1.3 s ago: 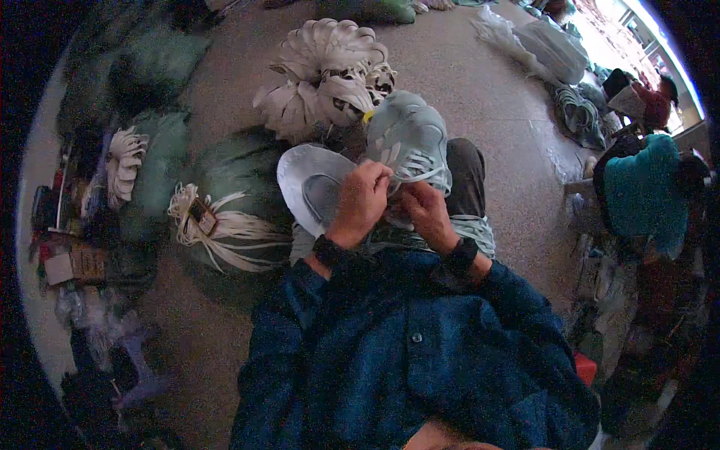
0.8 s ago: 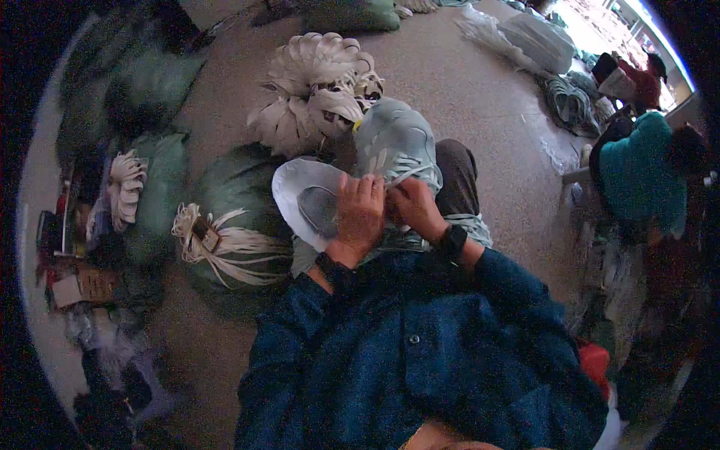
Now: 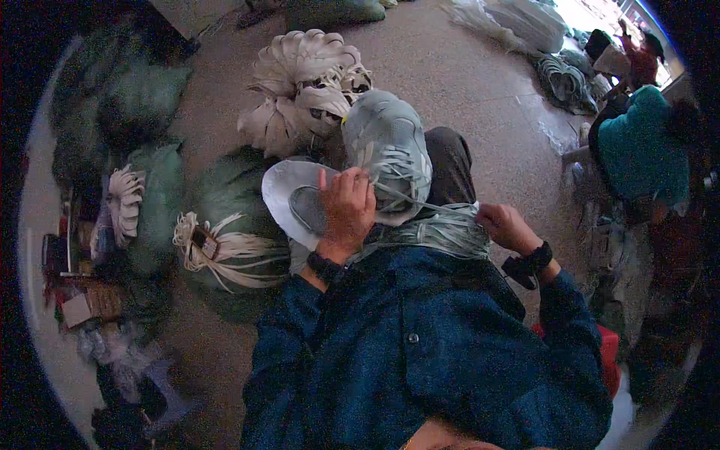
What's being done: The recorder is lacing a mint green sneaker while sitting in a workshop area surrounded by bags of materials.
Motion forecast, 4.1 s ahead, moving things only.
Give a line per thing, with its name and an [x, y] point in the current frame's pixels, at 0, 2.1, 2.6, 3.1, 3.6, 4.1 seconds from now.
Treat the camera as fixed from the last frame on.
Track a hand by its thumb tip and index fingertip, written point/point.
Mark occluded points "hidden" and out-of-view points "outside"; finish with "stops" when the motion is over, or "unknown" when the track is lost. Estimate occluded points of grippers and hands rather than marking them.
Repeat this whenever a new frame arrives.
mint sneaker upper with white lining: [386, 152] [298, 158] [299, 181] [297, 183] [314, 182] [318, 173]
mint sneaker upper with white stripes: hidden [374, 112] [362, 126] [392, 102] [389, 155] [387, 151]
bundle of mint shoelaces: [411, 235] [411, 235] [411, 235] [411, 235] [411, 235] [389, 238]
left hand: [370, 186]/[367, 174] [345, 185]/[344, 166] [352, 219]/[346, 201] [319, 227]/[318, 209] [313, 230]/[318, 210] [369, 198]/[368, 156]
right hand: [481, 220]/[479, 212] [311, 203]/[298, 196] [385, 120]/[393, 104] [422, 65]/[414, 48] [431, 167]/[433, 152] [425, 226]/[425, 220]

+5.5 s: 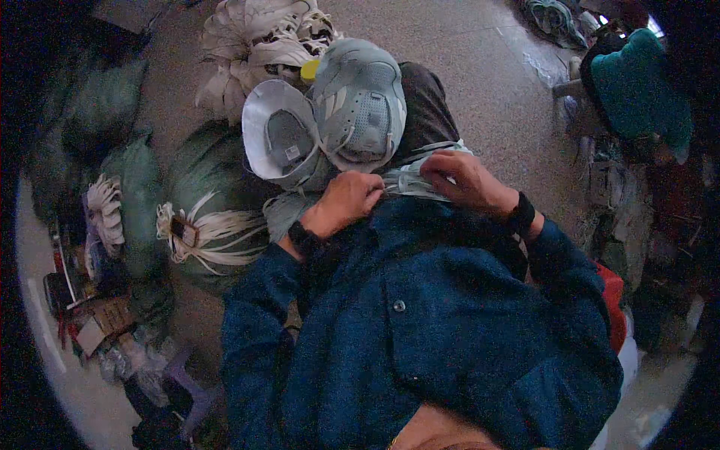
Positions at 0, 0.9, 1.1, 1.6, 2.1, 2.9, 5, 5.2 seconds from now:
mint sneaker upper with white stripes: [360, 105] [360, 105] [360, 105] [360, 105] [360, 105] [360, 105] [343, 107] [348, 105]
bundle of mint shoelaces: [394, 183] [388, 184] [396, 178] [377, 149] [377, 180] [386, 197] stops
single mint shoelace: hidden hidden hidden hidden hidden [423, 157] [372, 127] [386, 142]
left hand: [378, 193]/[378, 187] [387, 192]/[381, 151] [406, 199]/[401, 146] [330, 299]/[371, 244] [270, 308]/[273, 253] [321, 219]/[313, 180] [356, 137]/[347, 119] [372, 149]/[370, 125]
right hand: [433, 178]/[428, 173] [419, 178]/[403, 162] [431, 170]/[396, 143] [460, 36]/outside [556, 55]/[551, 20] [429, 142]/[431, 145] [411, 113]/[408, 114] [411, 128]/[402, 127]

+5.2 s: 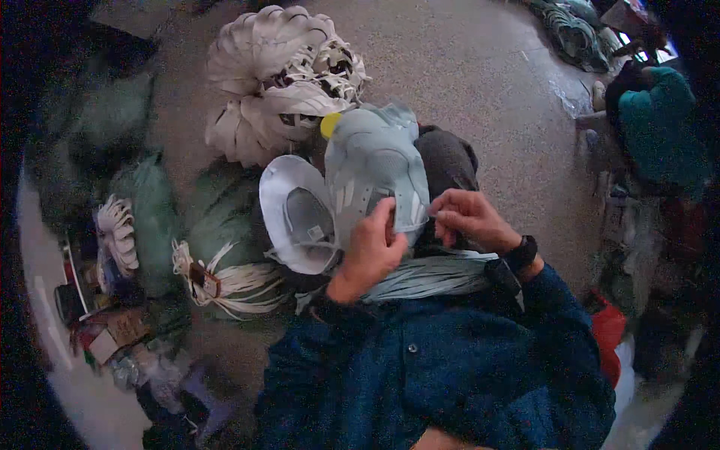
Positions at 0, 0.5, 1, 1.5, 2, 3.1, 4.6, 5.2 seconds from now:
single mint shoelace: [414, 226] [422, 209] [409, 193] [406, 194] [399, 205] [440, 198] [435, 218] [414, 185]
left hand: [400, 231]/[398, 203] [408, 232]/[404, 203] [411, 231]/[406, 200] [411, 230]/[406, 204] [396, 214]/[392, 199] [377, 260]/[387, 263] [383, 235]/[383, 230] [385, 217]/[386, 207]
right hand: [441, 214]/[432, 209] [430, 196]/[427, 196] [417, 194]/[420, 189] [412, 191]/[422, 190] [414, 212]/[425, 206] [526, 150]/[505, 129] [489, 194]/[488, 187] [409, 210]/[407, 204]

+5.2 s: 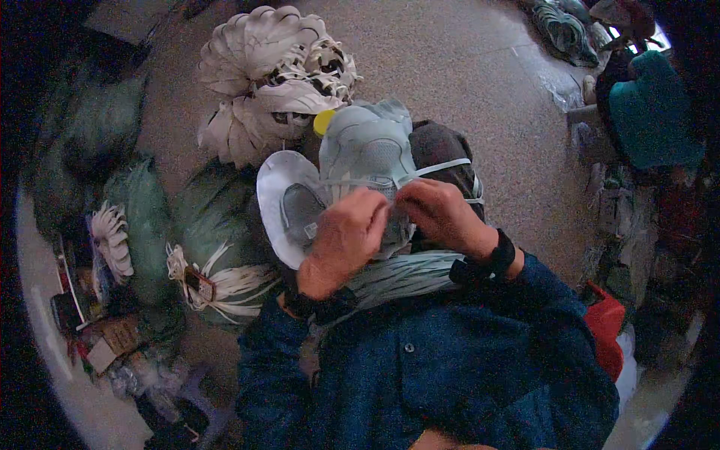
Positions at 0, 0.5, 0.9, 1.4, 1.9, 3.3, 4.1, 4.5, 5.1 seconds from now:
single mint shoelace: [411, 178] [399, 187] [395, 189] [398, 187] [394, 188] [386, 185] [438, 169] [432, 165] [364, 185]
left hand: [382, 211]/[383, 202] [377, 223]/[378, 214] [361, 173]/[347, 146] [360, 205]/[377, 181] [379, 195]/[383, 162] [374, 184]/[384, 162] [370, 172]/[383, 157] [361, 203]/[360, 199] [317, 209]/[332, 209]
right hand: [406, 203]/[404, 197] [411, 187]/[411, 183] [405, 195]/[404, 192] [406, 186]/[406, 186] [398, 191]/[401, 190] [393, 189]/[396, 184] [381, 191]/[380, 182] [310, 180]/[307, 171] [387, 148]/[380, 136]

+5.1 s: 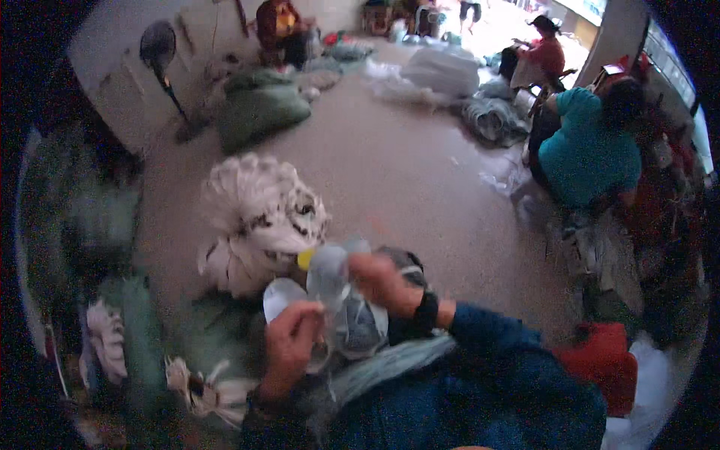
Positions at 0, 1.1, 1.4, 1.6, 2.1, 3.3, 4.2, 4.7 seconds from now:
mint sneaker upper with white stripes: [347, 298] [349, 300] [348, 296] [347, 295] [345, 290] [354, 303] [356, 309] [356, 309]
single mint shoelace: [341, 296] [373, 285] [376, 283] [380, 283] [379, 278] [366, 322] [367, 292] [361, 317]
left hand: [312, 311]/[321, 311] [336, 296]/[338, 293] [344, 298]/[346, 295] [342, 300]/[343, 296] [341, 304]/[338, 290] [341, 301]/[336, 299] [347, 336]/[347, 330] [342, 344]/[342, 339]
right hand: [354, 270]/[348, 263] [429, 275]/[424, 266] [379, 316]/[363, 305] [374, 320]/[361, 309] [370, 319]/[360, 309] [404, 369]/[411, 381] [365, 317]/[363, 308] [365, 331]/[365, 327]

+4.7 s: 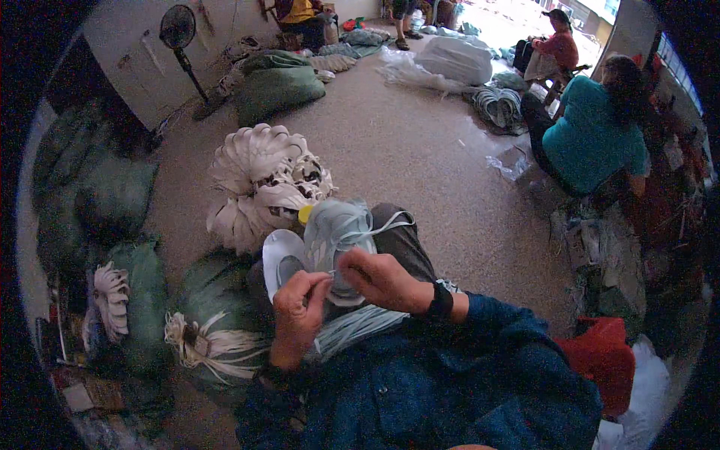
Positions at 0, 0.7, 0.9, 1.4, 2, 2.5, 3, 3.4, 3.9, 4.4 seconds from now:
single mint shoelace: [343, 256] [348, 255] [347, 252] [374, 253] [475, 256] [362, 260] stops
left hand: [323, 281]/[324, 276] [327, 284]/[325, 278] [337, 273]/[331, 264] [365, 257]/[326, 235] [386, 265]/[353, 227] [385, 291]/[388, 284] [385, 293]/[388, 286] [383, 291]/[388, 284] [375, 283]/[379, 275] [374, 288]/[376, 278]
right hand: [348, 272]/[347, 268] [340, 296]/[340, 289] [357, 282]/[356, 273] [416, 241]/[404, 231] [586, 233]/[585, 226] [400, 241]/[394, 234] [374, 240]/[375, 240] [382, 248]/[380, 246] [346, 239]/[339, 234] [321, 242]/[324, 238]

